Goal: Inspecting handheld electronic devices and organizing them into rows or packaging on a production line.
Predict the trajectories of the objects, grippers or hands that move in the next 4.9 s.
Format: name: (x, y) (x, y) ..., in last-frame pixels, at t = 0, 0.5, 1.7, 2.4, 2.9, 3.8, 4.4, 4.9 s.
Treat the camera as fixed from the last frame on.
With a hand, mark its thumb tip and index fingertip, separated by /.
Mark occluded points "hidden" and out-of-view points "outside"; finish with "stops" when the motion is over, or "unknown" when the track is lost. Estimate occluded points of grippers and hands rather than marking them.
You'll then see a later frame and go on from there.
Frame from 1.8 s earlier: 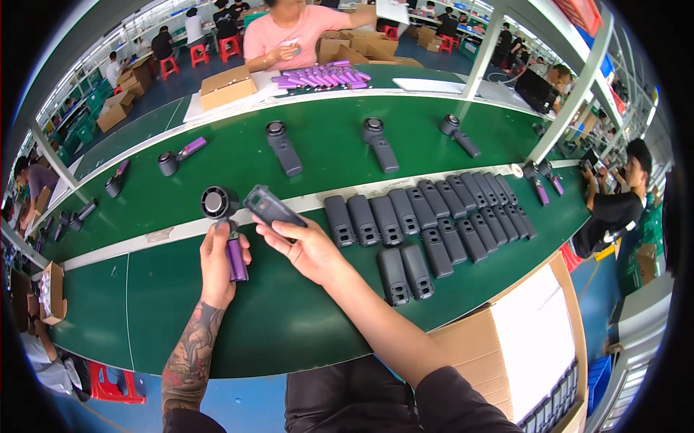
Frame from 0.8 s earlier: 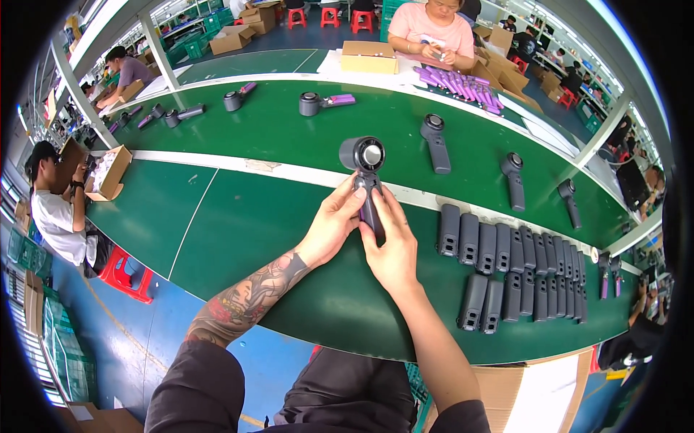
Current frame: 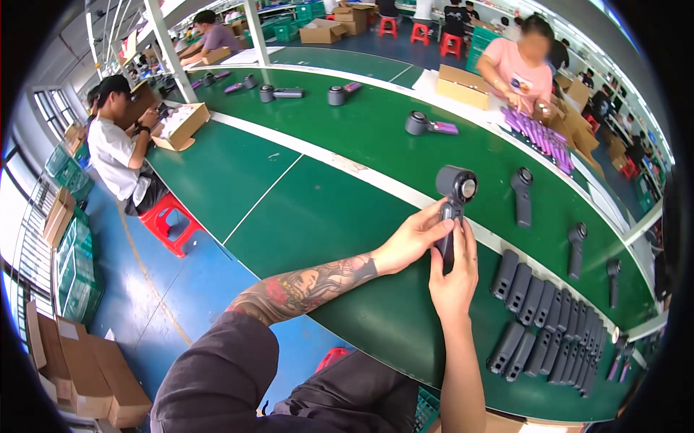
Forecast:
gray handheld fan with purple battery: (452, 206) (458, 217) (482, 236) (526, 210) stops
gray handheld fan with purple battery: (429, 126) (429, 126) (429, 126) (460, 144) (416, 199) (434, 215) (438, 211) (447, 212)
dark gray plastic handle cover: (447, 229) (456, 237) (474, 258) (530, 223) stops
dark gray plastic handle cover: (505, 274) (505, 274) (505, 274) (505, 274) (519, 280) (462, 235) (437, 236) (447, 232)
left hand: (446, 217)/(455, 200) (449, 236)/(457, 218) (431, 174)/(431, 167) (445, 138)/(436, 135) (404, 175)/(408, 173) (422, 204)/(435, 199) (431, 227)/(443, 194) (441, 247)/(451, 213)
right hand: (439, 252)/(457, 221) (438, 253)/(455, 220) (466, 242)/(456, 233) (473, 242)/(477, 226) (489, 266)/(505, 251) (464, 244)/(472, 225) (427, 247)/(442, 222) (434, 247)/(449, 218)

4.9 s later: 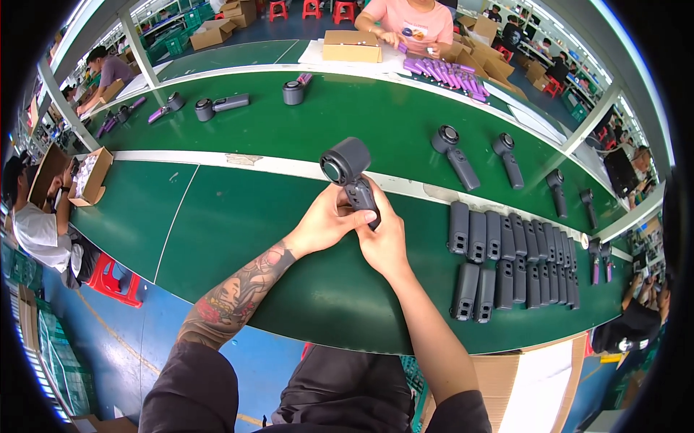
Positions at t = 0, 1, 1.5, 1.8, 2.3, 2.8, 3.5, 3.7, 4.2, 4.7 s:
gray handheld fan with purple battery: (355, 182) (451, 137) stops
gray handheld fan with purple battery: (296, 89) (310, 90) (333, 94) (315, 131) (338, 187) (342, 187) (340, 182) (344, 186) (349, 181) (362, 182)
dark gray plastic handle cover: (363, 201) (453, 149) stops
dark gray plastic handle cover: (459, 227) (459, 227) (420, 203) (408, 201) (394, 194) (376, 191) (348, 206) (349, 206) (358, 200) (366, 204)
left hand: (367, 215)/(368, 178) (319, 103)/(296, 96) (325, 96)/(318, 98) (286, 114)/(302, 119) (324, 162)/(339, 158) (334, 178)/(341, 156) (340, 195)/(339, 153) (345, 202)/(349, 152) (359, 216)/(360, 181) (335, 178)/(347, 175)
right hand: (361, 217)/(367, 184) (415, 200)/(436, 178) (418, 219)/(433, 190) (414, 210)/(424, 188) (405, 199)/(395, 191) (376, 213)/(380, 181) (345, 224)/(352, 191) (344, 221)/(356, 189) (352, 219)/(361, 179) (364, 194)/(355, 180)

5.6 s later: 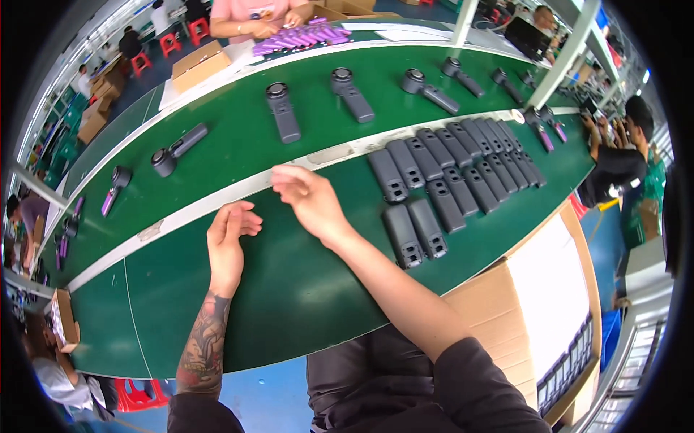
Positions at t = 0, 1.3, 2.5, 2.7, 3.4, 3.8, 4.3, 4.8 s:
stack of dark gray handle covers: hidden (569, 402) (550, 396) (559, 386) (564, 374) (576, 359) (571, 346) (286, 206)
left hand: (239, 210)/(254, 207) (210, 220)/(223, 220) unknown
right hand: (282, 194)/(276, 174) (552, 334)/(553, 322) (539, 405)/(553, 387) (547, 398)/(562, 382) (555, 383)/(567, 371) (572, 369)/(584, 358) (565, 348)/(574, 344) (254, 214)/(269, 193)

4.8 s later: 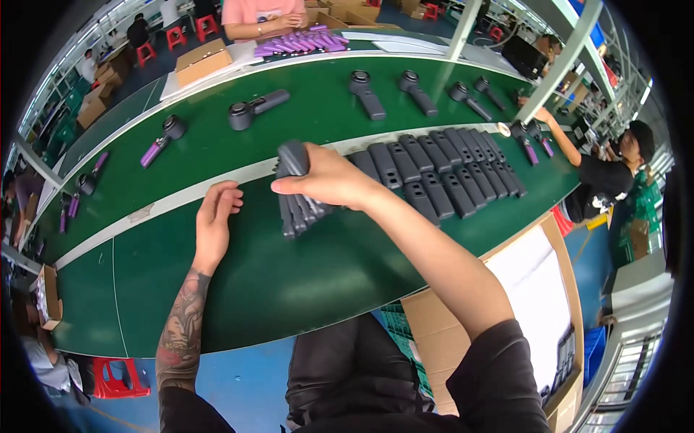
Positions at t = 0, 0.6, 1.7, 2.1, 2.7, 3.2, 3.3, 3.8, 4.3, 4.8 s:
gray handheld fan with purple battery: (163, 141) (163, 141) (163, 141) (163, 141) (163, 141) (176, 140) (168, 150) (182, 191) (189, 187) (208, 184)
stack of dark gray handle covers: (297, 193) (274, 171) (260, 198) (263, 199) (243, 226) stops
dark gray plastic handle cover: hidden hidden hidden hidden (227, 205) (224, 199) (227, 198) (235, 198) (227, 203) (238, 194)
left hand: (230, 194)/(237, 185) (259, 231)/(240, 184) (235, 241)/(234, 208) (230, 228)/(227, 201) (160, 160)/(144, 150) (178, 144)/(183, 152) (161, 152)/(176, 153) (158, 195)/(178, 178) (175, 205)/(180, 182) (191, 211)/(189, 182)
right hand: (280, 189)/(290, 175) (253, 179)/(273, 165) (246, 174)/(274, 146) (239, 170)/(254, 148) (192, 215)/(195, 202) (207, 193)/(195, 182) (214, 192)/(199, 180) (205, 223)/(194, 188) (193, 226)/(177, 184) (202, 231)/(196, 182)

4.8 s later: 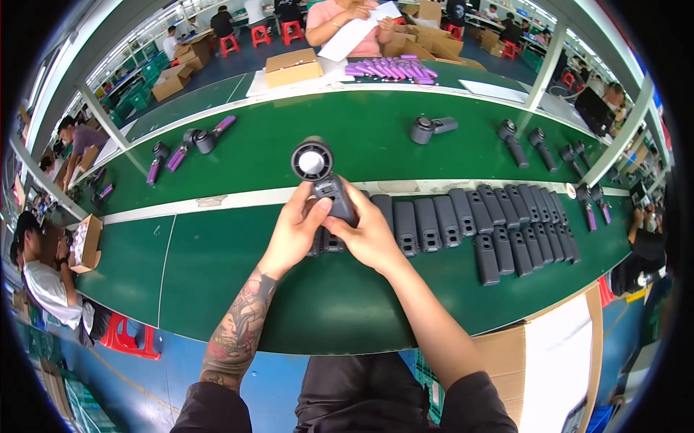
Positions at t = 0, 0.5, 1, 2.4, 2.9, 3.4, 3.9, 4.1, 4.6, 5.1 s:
gray handheld fan with purple battery: (324, 184) (333, 190) (339, 197) (360, 159) (405, 123) stops
dark gray plastic handle cover: (335, 200) (342, 216) (344, 221) (370, 172) (406, 130) stops
small stack of dark gray handle covers: hidden hidden hidden hidden (592, 408) (565, 421) (575, 411) (571, 412) (575, 410) (588, 325)
left hand: (327, 205)/(327, 179) (334, 216)/(333, 185) (342, 219)/(338, 188) (271, 188)/(278, 183) (255, 181)/(263, 176) (254, 178)/(261, 171) (254, 177)/(260, 172) (254, 178)/(259, 173) (256, 183)/(263, 178) (276, 191)/(285, 186)
right hand: (331, 224)/(334, 181) (336, 207)/(329, 188) (343, 212)/(331, 196) (366, 161)/(348, 164) (502, 223)/(493, 210) (559, 429)/(568, 421) (571, 419)/(582, 408) (576, 418)/(587, 405) (574, 417)/(584, 406) (587, 321)/(600, 300)

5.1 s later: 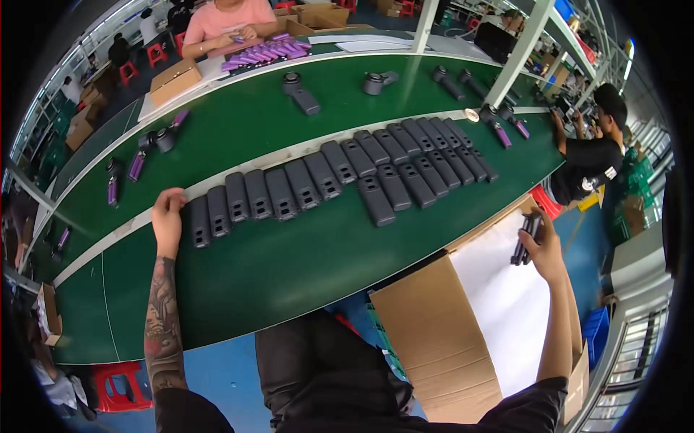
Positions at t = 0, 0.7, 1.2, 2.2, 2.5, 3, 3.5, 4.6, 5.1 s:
gray handheld fan with purple battery: (171, 131) (171, 131) (186, 130) (158, 188) (169, 197) (175, 194) (181, 186) (225, 158) (246, 138)
gray handheld fan with purple battery: (141, 157) (141, 157) (141, 157) (141, 157) (141, 157) (141, 157) (141, 157) (200, 123) (194, 136)
small stack of dark gray handle covers: (527, 237) (324, 209) (271, 213) (336, 223) stops
dark gray plastic handle cover: hidden hidden hidden (220, 181) (205, 202) (200, 212) (206, 205) (239, 179) (252, 150)
left hand: (175, 200)/(182, 193) (179, 196)/(183, 188) (193, 141)/(174, 141) (129, 182)/(151, 170) (141, 189)/(169, 173) (186, 201)/(178, 176) (210, 207)/(201, 180) (200, 141)/(188, 133) (197, 155)/(204, 156)
right hand: (524, 233)/(532, 208) (336, 223)/(342, 189) (281, 226)/(278, 192) (231, 177)/(215, 173) (209, 215)/(201, 187) (208, 222)/(210, 190) (212, 227)/(202, 184) (237, 170)/(226, 175) (252, 150)/(248, 157)

